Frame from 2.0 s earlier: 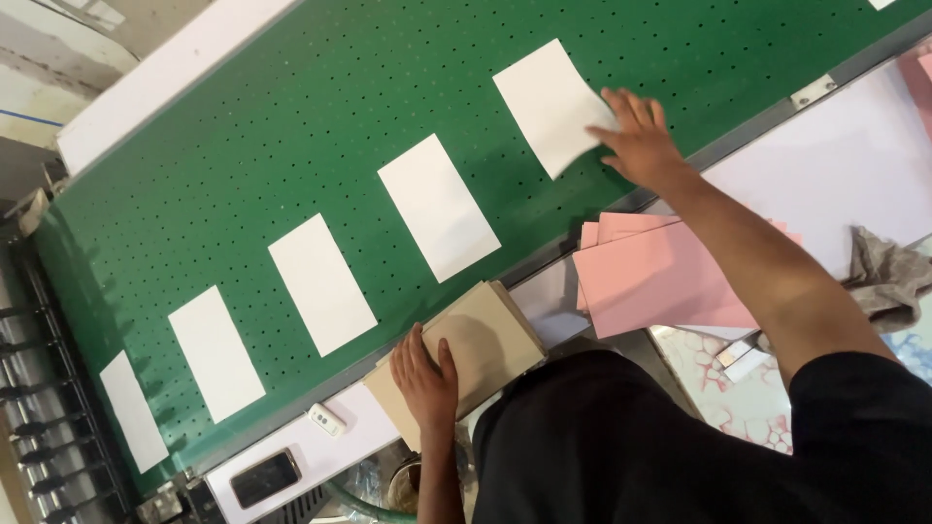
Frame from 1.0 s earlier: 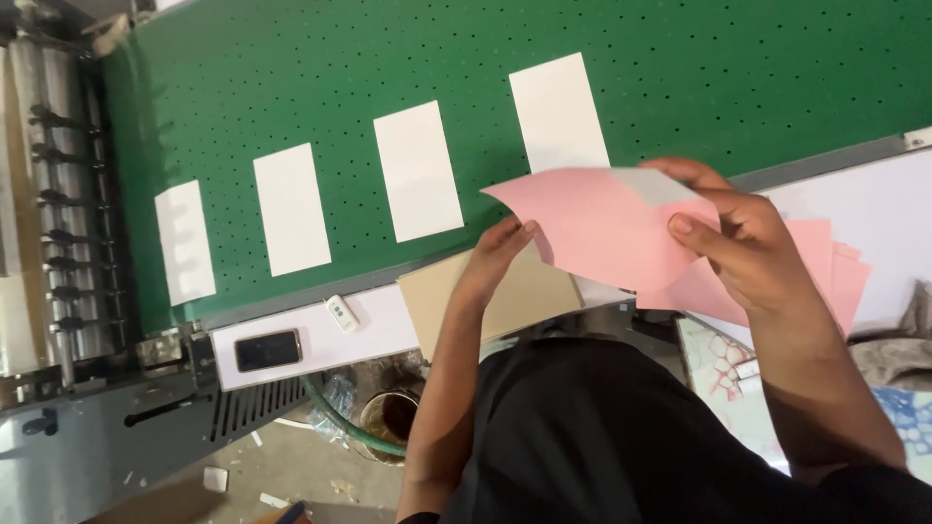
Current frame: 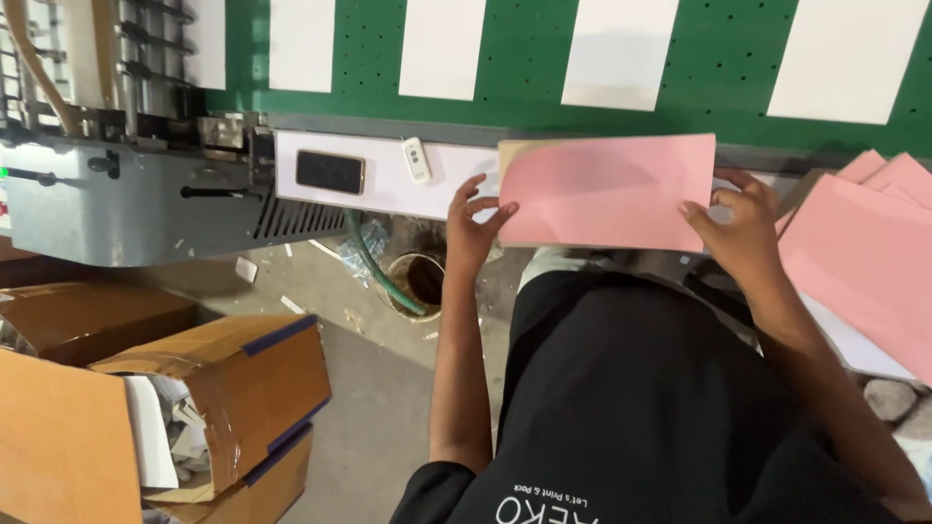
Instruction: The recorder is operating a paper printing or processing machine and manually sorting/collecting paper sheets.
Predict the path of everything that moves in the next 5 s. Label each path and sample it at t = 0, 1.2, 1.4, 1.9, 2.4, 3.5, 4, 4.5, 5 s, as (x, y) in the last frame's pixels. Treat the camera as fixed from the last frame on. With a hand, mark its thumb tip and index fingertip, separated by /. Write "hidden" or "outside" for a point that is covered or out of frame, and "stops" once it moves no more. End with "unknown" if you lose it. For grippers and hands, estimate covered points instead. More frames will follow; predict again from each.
pink sheet with white back: (609, 192) (594, 189) (594, 189) (605, 194) (586, 199) (914, 291) stops
pink sheet with white back: (619, 51) (619, 51) (619, 51) (619, 51) (619, 51) (619, 51) outside (704, 217) (666, 180)
left hand: (515, 208)/(504, 204) (514, 205)/(506, 194) (514, 203)/(506, 192) (579, 232)/(543, 183) (556, 187)/(507, 144) (685, 196)/(687, 139) (656, 191)/(656, 147) (623, 136)/(621, 108) (535, 183)/(527, 176)
right hand: (681, 212)/(692, 208) (679, 208)/(702, 212) (678, 208)/(702, 211) (643, 214)/(677, 167) (632, 210)/(713, 168) (922, 215)/outside outside (774, 271)/(796, 254) (735, 191)/(739, 181)

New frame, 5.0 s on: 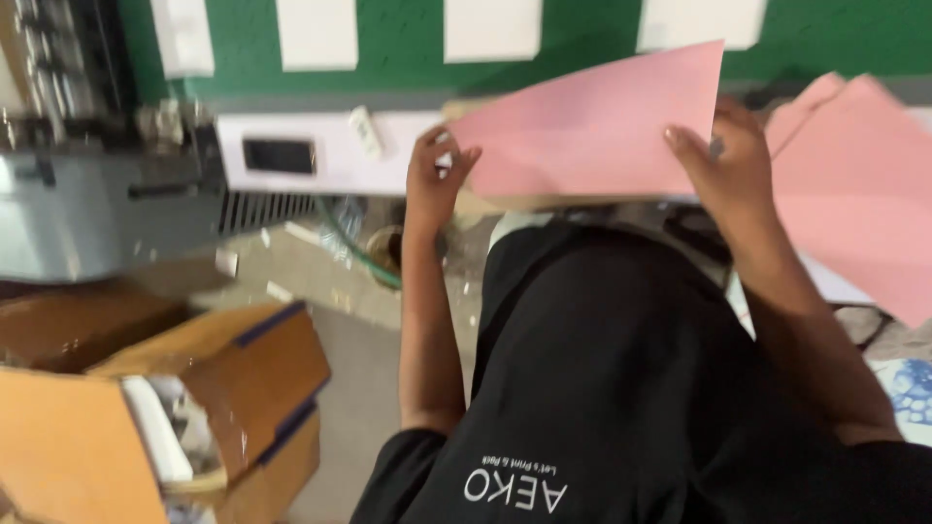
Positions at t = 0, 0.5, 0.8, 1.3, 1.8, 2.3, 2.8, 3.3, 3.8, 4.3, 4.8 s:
pink sheet with white back: (597, 131) (569, 133) (563, 136) (545, 145) (541, 153) (541, 156) (558, 154) (829, 212) (862, 233) stops
pink sheet with white back: (492, 28) (492, 28) (492, 28) (492, 28) (492, 28) (492, 28) (492, 28) (492, 28) (492, 28) outside (747, 113)
left hand: (474, 150)/(466, 145) (466, 155)/(455, 151) (470, 153)/(455, 149) (469, 156)/(458, 149) (487, 163)/(430, 143) (512, 162)/(457, 128) (513, 151)/(453, 114) (600, 133)/(572, 83) (597, 165)/(578, 125) (598, 165)/(579, 124) (634, 84)/(652, 79)
right hand: (668, 134)/(672, 123) (631, 139)/(645, 133) (641, 139)/(658, 134) (636, 145)/(656, 140) (610, 169)/(656, 110) (606, 170)/(681, 111) (650, 160)/(727, 108) outside (746, 115)/(788, 56) (834, 26)/(846, 4) (814, 158)/(825, 124)

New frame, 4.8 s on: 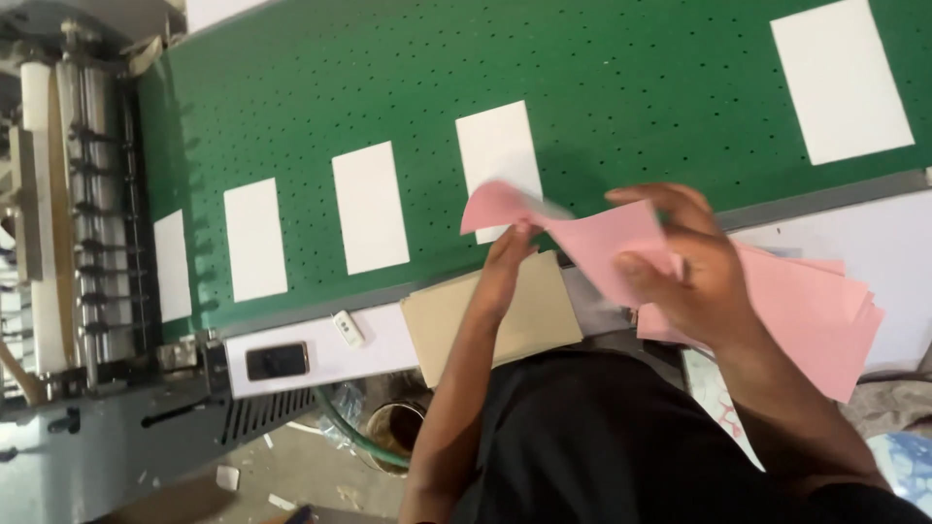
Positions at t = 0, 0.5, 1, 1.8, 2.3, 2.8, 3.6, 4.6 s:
pink sheet with white back: (582, 240) (511, 264) (478, 292) (482, 287) (463, 287) (470, 289) (503, 292) (695, 320)
left hand: (520, 228)/(537, 220) (420, 330)/(416, 332) (406, 349)/(405, 355) (410, 348)/(406, 344) (403, 342)/(352, 344) (446, 309)/(405, 289) (453, 314)/(397, 292) (481, 314)/(469, 285)
right hand: (617, 267)/(614, 244) (559, 255)/(563, 250) (526, 277)/(535, 263) (530, 277)/(539, 257) (529, 300)/(551, 234) (505, 289)/(535, 237) (544, 297)/(603, 243) (620, 239)/(630, 187)

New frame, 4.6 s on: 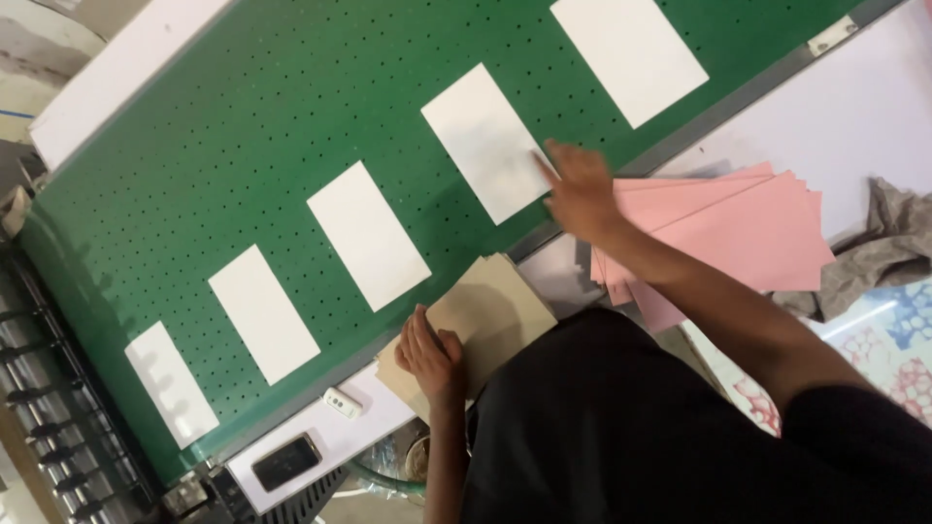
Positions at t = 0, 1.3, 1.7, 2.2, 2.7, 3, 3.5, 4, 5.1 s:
pink sheet with white back: (488, 143) (444, 131) (487, 235) (417, 300) (409, 307) (414, 307) (423, 305) (420, 305) (407, 320)
left hand: (438, 329)/(415, 307) (453, 331)/(435, 315) (433, 268)/(442, 253) (379, 383)/(374, 384) (373, 378)/(369, 379) (375, 374)/(371, 374) (378, 376)/(371, 376) (384, 376)/(377, 373) (400, 343)/(357, 325)
right hand: (547, 205)/(536, 154) (459, 180)/(482, 176) (535, 295)/(530, 266) (483, 283)/(489, 270) (482, 281)/(492, 269) (483, 282)/(491, 270) (488, 278)/(495, 267) (486, 276)/(492, 264) (443, 303)/(440, 248)

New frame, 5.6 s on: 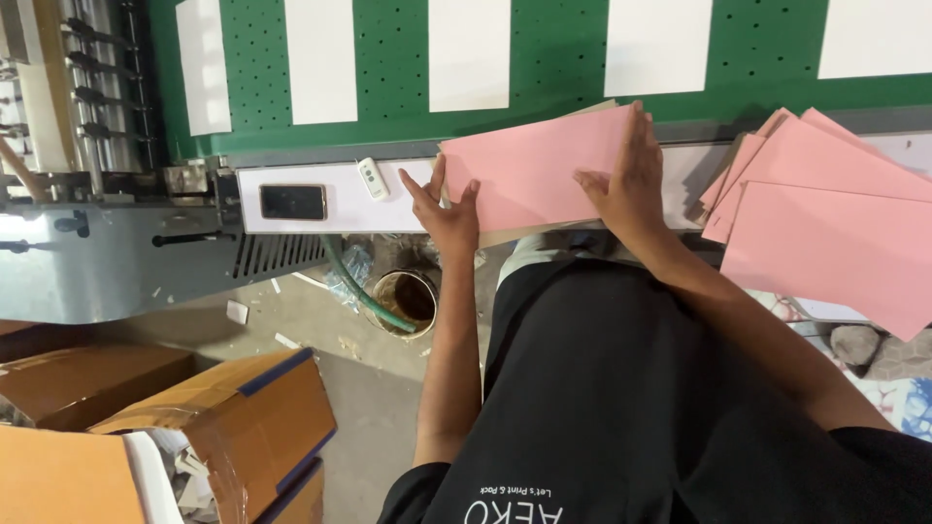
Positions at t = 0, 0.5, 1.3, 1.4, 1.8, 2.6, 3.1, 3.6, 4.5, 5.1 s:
pink sheet with white back: (536, 172) (551, 190) (856, 238) stops
pink sheet with white back: (658, 44) (658, 44) (658, 44) (658, 44) outside (648, 146) (524, 174) (523, 168) (537, 163) (554, 142)
left hand: (475, 182)/(400, 168) (495, 201)/(436, 169) (530, 189)/(515, 160) (530, 190)/(515, 161) (523, 201)/(506, 174) (531, 164)/(530, 154) (463, 210)/(456, 211) (460, 212)/(454, 208) (454, 210)/(449, 204) (469, 203)/(433, 180)
right hand: (574, 178)/(636, 111) (637, 163)/(703, 108) (804, 180)/(892, 137) (771, 153)/(851, 100) (768, 89)/(811, 49) (748, 130)/(744, 129) (612, 134)/(629, 141) (606, 146)/(625, 141) (608, 152)/(621, 134) (621, 190)/(669, 117)

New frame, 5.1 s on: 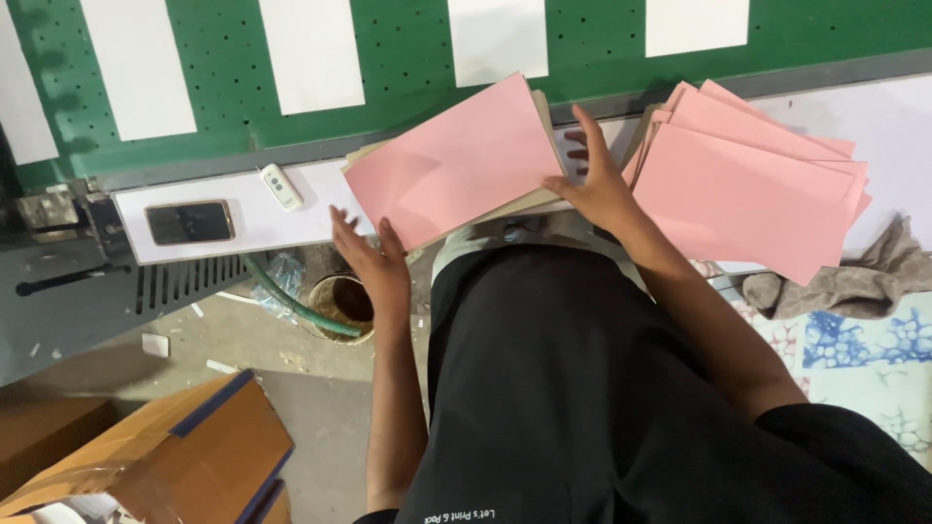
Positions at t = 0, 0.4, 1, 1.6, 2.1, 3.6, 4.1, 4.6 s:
pink sheet with white back: (454, 163) (453, 160) (451, 171) (462, 169) (479, 187) (693, 194) (720, 234) (720, 234)
pink sheet with white back: (498, 39) (498, 39) (498, 39) (498, 39) (498, 39) (498, 39) (498, 39) outside
left hand: (386, 222)/(341, 204) (421, 226)/(400, 181) (401, 219)/(321, 197) (405, 207)/(343, 176) (402, 206)/(340, 181) (541, 235)/(523, 175) (547, 264)/(537, 197) (520, 196)/(517, 162)
right hand: (539, 187)/(575, 109) (527, 176)/(550, 124) (506, 147)/(564, 78) (550, 157)/(610, 93) (551, 159)/(576, 93) (787, 220)/(844, 203) (773, 121)/(832, 51) (723, 79)/(750, 112)

